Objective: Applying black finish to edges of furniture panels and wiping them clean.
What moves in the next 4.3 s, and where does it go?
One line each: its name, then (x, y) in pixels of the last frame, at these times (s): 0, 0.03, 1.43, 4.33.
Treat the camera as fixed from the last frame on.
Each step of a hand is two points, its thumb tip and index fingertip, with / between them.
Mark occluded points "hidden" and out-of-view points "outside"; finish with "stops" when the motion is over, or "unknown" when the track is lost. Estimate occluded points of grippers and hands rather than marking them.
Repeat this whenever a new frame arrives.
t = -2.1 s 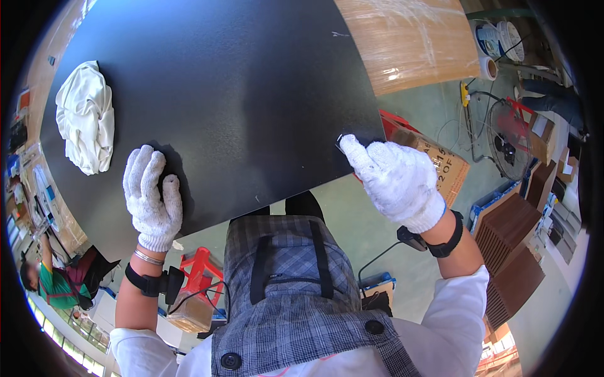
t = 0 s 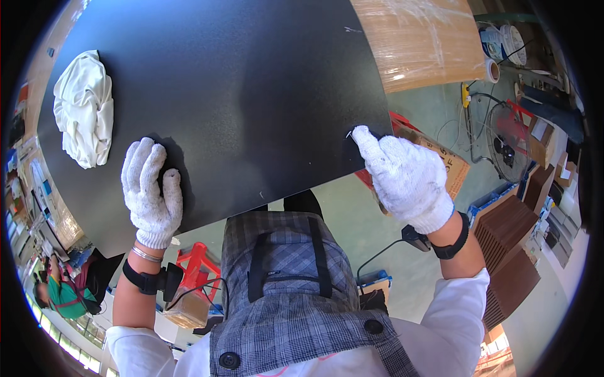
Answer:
small sandpaper strip: (351, 134) (351, 134) (438, 209) hidden
right hand: (382, 165)/(360, 126) (382, 165)/(360, 127) (433, 215)/(430, 206) (375, 159)/(362, 121)

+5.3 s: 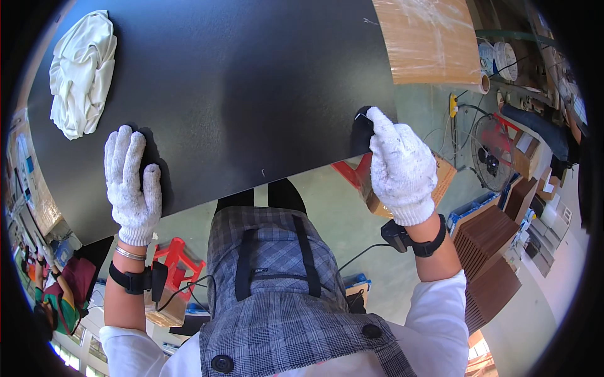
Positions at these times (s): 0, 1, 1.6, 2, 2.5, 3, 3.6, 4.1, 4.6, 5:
right hand: (377, 144)/(372, 108) (379, 156)/(370, 111) (378, 147)/(370, 113) (380, 148)/(368, 111) (380, 150)/(371, 111) (383, 150)/(371, 110) (384, 148)/(371, 113) (383, 147)/(373, 112) (380, 160)/(367, 118) (381, 150)/(374, 111)

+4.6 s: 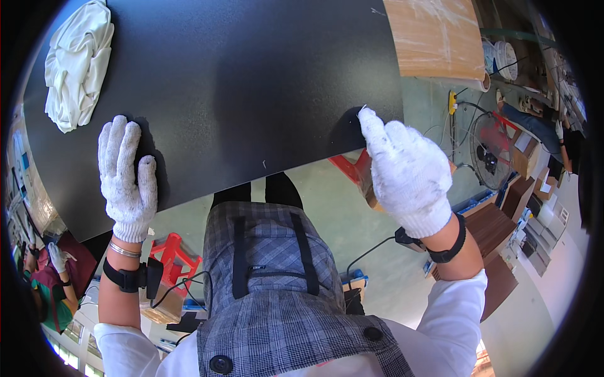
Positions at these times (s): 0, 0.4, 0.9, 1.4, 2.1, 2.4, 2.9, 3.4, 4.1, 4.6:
black furniture panel: (210, 81) (210, 81) (210, 81) (210, 81) (210, 81) (210, 81) (75, 101) (100, 74) (135, 79) (196, 99)
white wiping cloth: (78, 65) (78, 65) (78, 65) (78, 65) (78, 65) (78, 65) (78, 65) (69, 123) hidden hidden
small sandpaper strip: hidden hidden hidden hidden (230, 184) (265, 115) hidden hidden hidden hidden
right hand: (384, 153)/(372, 110) (385, 143)/(380, 103) (386, 151)/(376, 107) (383, 148)/(376, 113) (251, 221)/(240, 220) (246, 139)/(236, 147) unknown

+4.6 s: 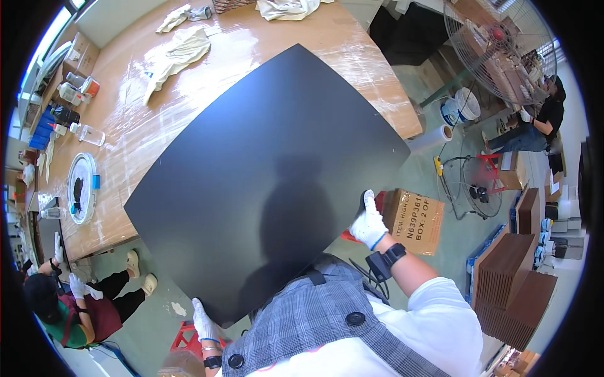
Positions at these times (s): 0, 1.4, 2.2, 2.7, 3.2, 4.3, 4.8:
black furniture panel: (269, 179) (236, 194) (189, 367) outside outside stops
left hand: (192, 298)/(202, 297) (127, 209)/(134, 223) outside outside outside outside outside
right hand: (362, 196)/(348, 197) (360, 182)/(335, 186) (190, 320)/(199, 320) (178, 342)/(190, 344) (133, 324)/(147, 317) stops

